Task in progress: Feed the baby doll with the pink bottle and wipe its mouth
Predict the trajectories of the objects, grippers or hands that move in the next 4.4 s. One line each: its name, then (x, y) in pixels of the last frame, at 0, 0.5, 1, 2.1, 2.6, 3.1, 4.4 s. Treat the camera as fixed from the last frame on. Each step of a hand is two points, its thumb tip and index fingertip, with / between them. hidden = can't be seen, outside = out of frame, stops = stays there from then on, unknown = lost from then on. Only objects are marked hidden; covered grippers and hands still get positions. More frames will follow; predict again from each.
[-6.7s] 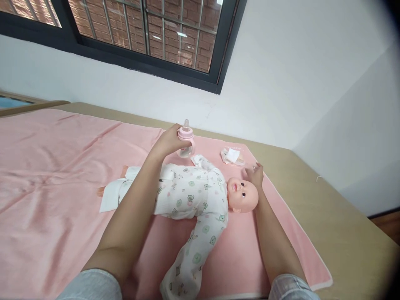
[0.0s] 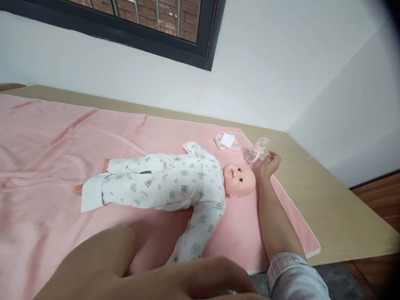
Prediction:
pink baby bottle: (254, 154) (256, 152) (258, 141) (216, 142) (167, 121) (148, 135) (145, 138)
clear bottle cap: (263, 144) (262, 144) (268, 131) (248, 125) (256, 143) (252, 157) (252, 156)
right hand: (270, 157)/(269, 152) (251, 151)/(270, 141) (254, 141)/(280, 127) (246, 130)/(251, 113) (250, 143)/(260, 137) (249, 153)/(255, 151) (253, 151)/(255, 151)

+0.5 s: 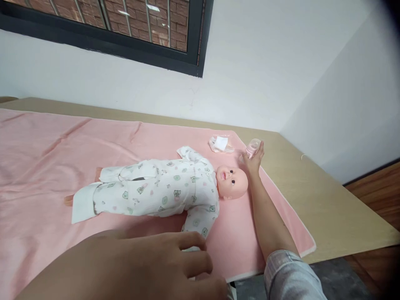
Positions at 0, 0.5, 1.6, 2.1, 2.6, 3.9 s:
pink baby bottle: (249, 153) (250, 143) (207, 146) (159, 128) (141, 142) (139, 146)
clear bottle cap: (254, 146) (258, 132) (235, 129) (248, 145) (247, 159) (247, 157)
right hand: (244, 153)/(262, 143) (246, 143)/(269, 129) (230, 134)/(236, 118) (242, 145)/(252, 139) (243, 155)/(249, 153) (246, 153)/(249, 153)

